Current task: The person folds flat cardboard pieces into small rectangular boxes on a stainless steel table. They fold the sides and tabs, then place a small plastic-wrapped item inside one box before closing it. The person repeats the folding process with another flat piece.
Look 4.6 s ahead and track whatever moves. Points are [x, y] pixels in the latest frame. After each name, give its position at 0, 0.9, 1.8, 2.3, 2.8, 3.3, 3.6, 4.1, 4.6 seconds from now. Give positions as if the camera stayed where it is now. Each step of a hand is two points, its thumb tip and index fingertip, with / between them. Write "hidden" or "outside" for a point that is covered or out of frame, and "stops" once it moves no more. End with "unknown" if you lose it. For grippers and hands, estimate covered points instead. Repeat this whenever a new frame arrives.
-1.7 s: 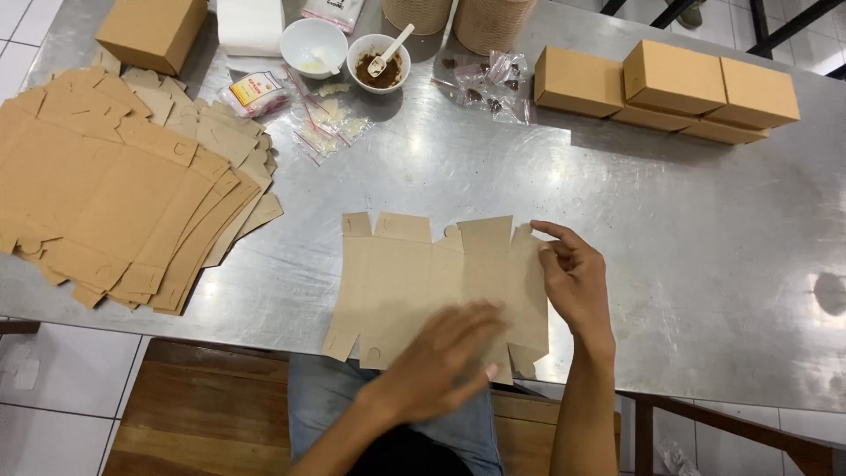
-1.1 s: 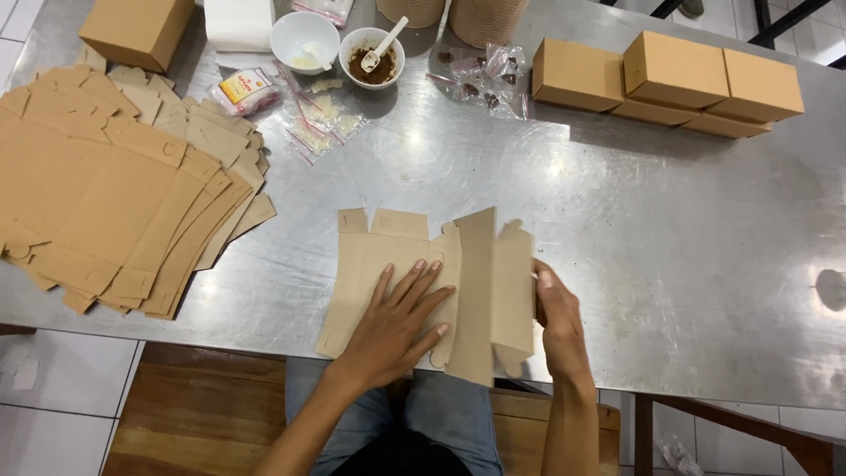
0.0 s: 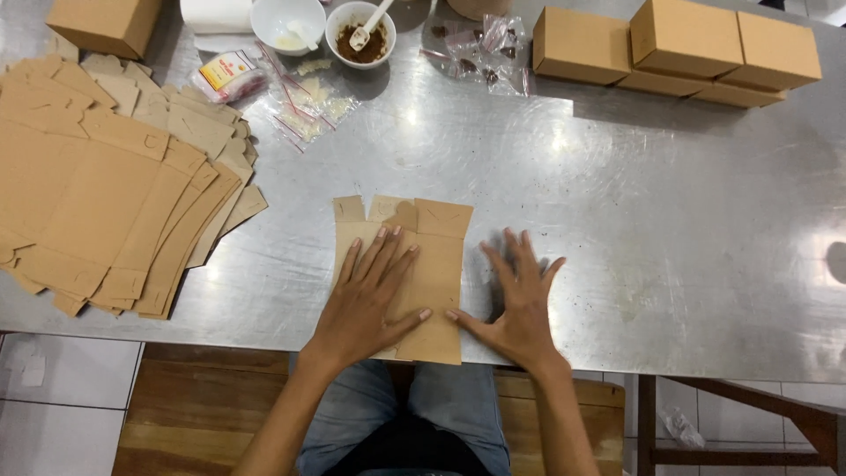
brown cardboard box blank: [407, 280] [406, 280] [407, 280] [405, 282] [406, 281] [405, 281] [406, 282] [424, 290] [434, 297]
left hand: [432, 313]/[419, 247] [432, 311]/[429, 261] [433, 311]/[431, 260] [432, 313]/[430, 261] [433, 313]/[431, 261] [433, 313]/[431, 262] [403, 291]/[397, 256] [411, 287]/[393, 243] [459, 321]/[414, 262]
right hand: [447, 312]/[480, 245] [456, 248]/[503, 190] [449, 326]/[496, 236] [455, 278]/[494, 214] [459, 242]/[498, 188] [451, 287]/[497, 220] [451, 314]/[499, 241] [455, 304]/[490, 247] [527, 246]/[520, 219]

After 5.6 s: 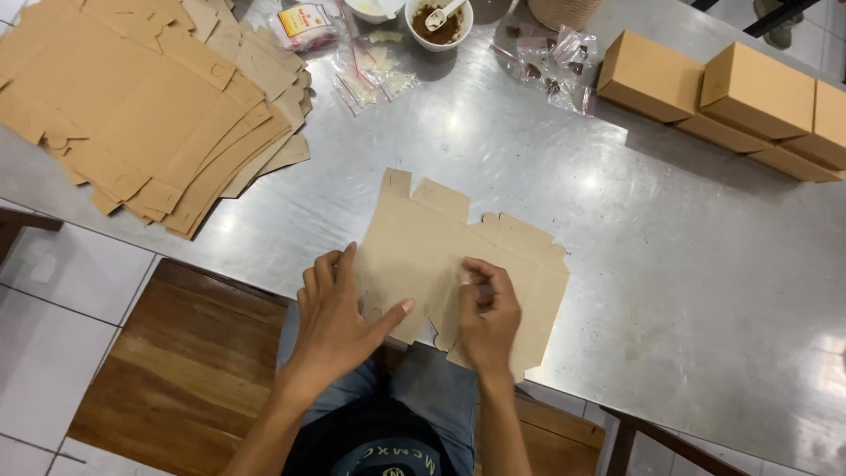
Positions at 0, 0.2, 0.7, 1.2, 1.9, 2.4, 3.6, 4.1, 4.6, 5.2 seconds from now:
brown cardboard box blank: [452, 274] [448, 275] [461, 273] [510, 293] [496, 290] stops
left hand: [409, 309]/[353, 246] [387, 306]/[341, 240] [383, 287]/[392, 268] [494, 416]/[499, 331] [460, 235]/[456, 219] [451, 264]/[453, 232] [428, 313]/[439, 264] [437, 286]/[443, 251] [452, 256]/[445, 231] [453, 216]/[440, 217]
right hand: [466, 280]/[465, 263] [464, 276]/[459, 262] [471, 276]/[469, 258] [626, 312]/[633, 281] [475, 294]/[486, 262] stops

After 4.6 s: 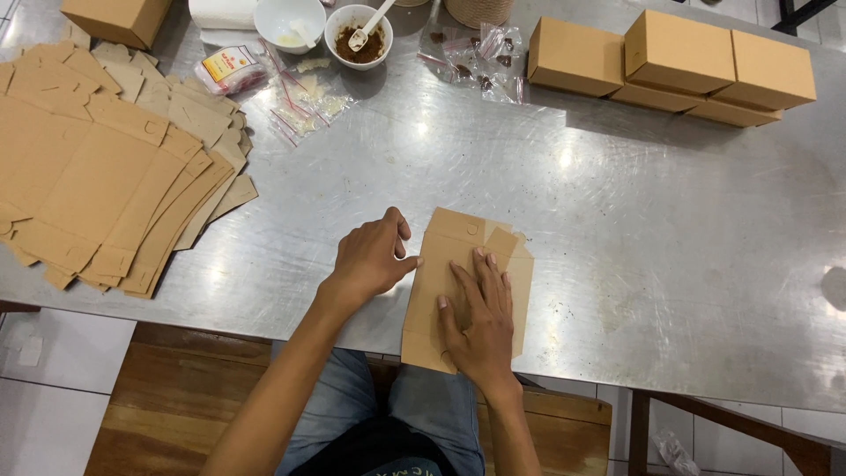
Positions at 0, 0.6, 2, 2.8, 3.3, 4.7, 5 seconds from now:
brown cardboard box blank: [465, 291] [465, 291] [465, 292] [465, 294] [473, 299] [416, 287] [426, 282]
left hand: [416, 265]/[405, 241] [412, 225]/[400, 228] [409, 325]/[408, 272] [417, 264]/[412, 242] [475, 366]/[455, 282] [457, 380]/[447, 338] [471, 377]/[476, 352]
right hand: [442, 298]/[451, 265] [443, 299]/[449, 267] [444, 300]/[450, 267] [476, 293]/[471, 273] [538, 323]/[537, 295] [509, 349]/[494, 333] [553, 405]/[569, 424]

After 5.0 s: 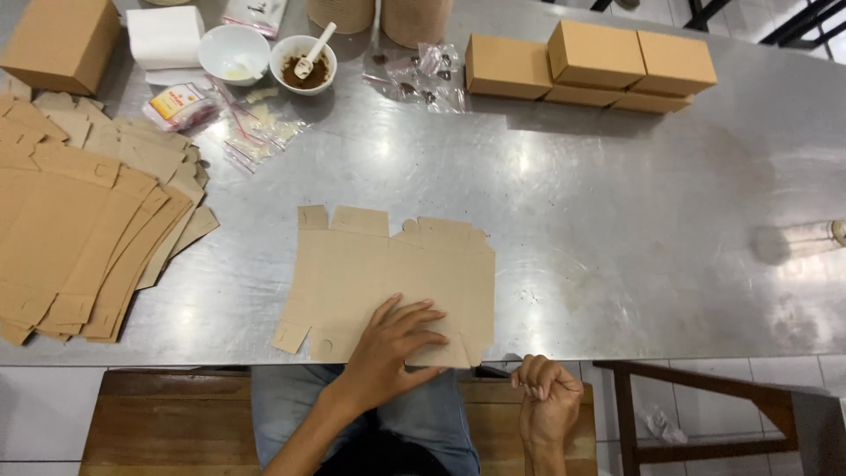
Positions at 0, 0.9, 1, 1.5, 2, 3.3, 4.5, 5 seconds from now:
brown cardboard box blank: [391, 284] [383, 279] [376, 279] [372, 278] [374, 277] [374, 278] [388, 292] [387, 253]
left hand: [445, 369]/[447, 344] [411, 322]/[420, 316] [416, 325]/[422, 322] [420, 325]/[424, 327] [422, 327]/[426, 328] [437, 334]/[443, 326] [438, 354]/[454, 352] [413, 331]/[425, 323]
right hand: [526, 384]/[541, 399] [456, 346]/[463, 333] [450, 342]/[453, 335] [453, 340]/[453, 333] [454, 334]/[458, 328] [473, 316]/[477, 294] [467, 253]/[482, 216] [482, 261]/[512, 208]

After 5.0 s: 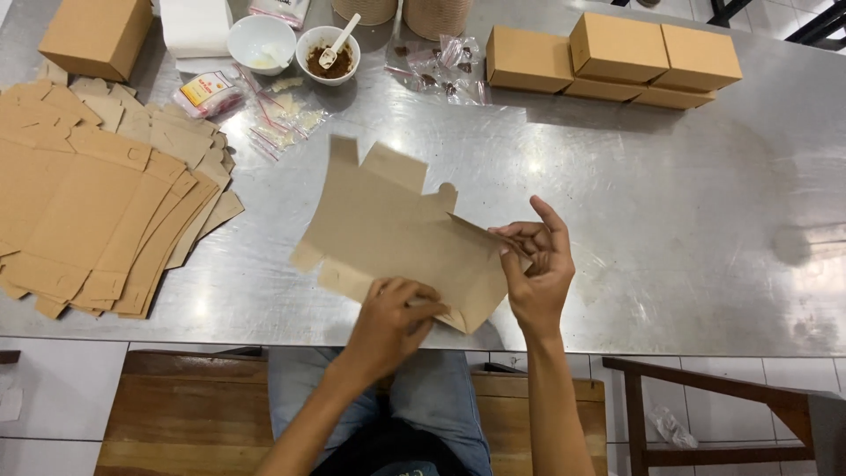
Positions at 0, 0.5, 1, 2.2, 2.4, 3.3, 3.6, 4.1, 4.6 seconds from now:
brown cardboard box blank: [410, 241] [396, 220] [387, 226] [383, 276] [373, 279] [380, 287] [372, 287] [361, 250] [360, 272]
left hand: [432, 318]/[445, 310] [444, 263]/[457, 273] [438, 285]/[450, 279] [446, 321]/[453, 300] [443, 320]/[451, 303] [435, 322]/[442, 311] [437, 320]/[440, 290] [439, 372]/[443, 319] [385, 277]/[401, 262]
right hand: [504, 250]/[536, 198] [475, 279]/[472, 268] [475, 304]/[472, 273] [463, 313]/[469, 310] [459, 314]/[459, 300] [435, 334]/[445, 276] [430, 327]/[441, 272] [444, 277]/[440, 279] [456, 286]/[456, 267]

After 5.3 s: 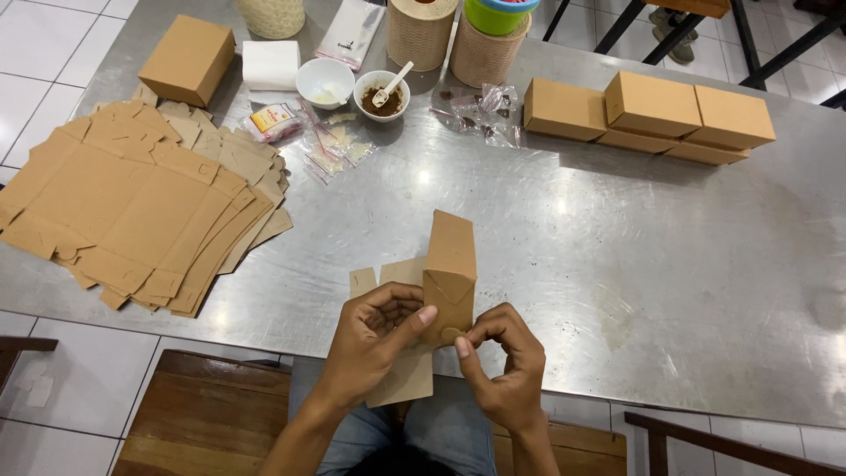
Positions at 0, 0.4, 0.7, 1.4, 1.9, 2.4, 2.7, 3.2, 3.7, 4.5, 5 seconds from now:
brown cardboard box blank: [423, 301] [426, 302] [424, 303] [400, 282] [420, 290] [421, 290] [414, 262] [420, 279] [415, 297] [412, 302] [402, 285]
left hand: [432, 313]/[434, 303] [439, 320]/[437, 310] [438, 323]/[439, 310] [449, 334]/[454, 326] [421, 368]/[456, 368] [455, 313]/[461, 293] [459, 325]/[473, 314] [458, 326]/[461, 312] [450, 325]/[448, 295] [459, 325]/[453, 298] [464, 316]/[466, 295]
right hand: [461, 337]/[469, 343] [466, 329]/[476, 339] [465, 328]/[472, 334] [491, 315]/[486, 315] [518, 307]/[504, 264] [444, 362]/[467, 292] [504, 301]/[490, 314] [482, 321]/[485, 323] [482, 314]/[485, 319] [489, 323]/[493, 298] [468, 326]/[477, 290]

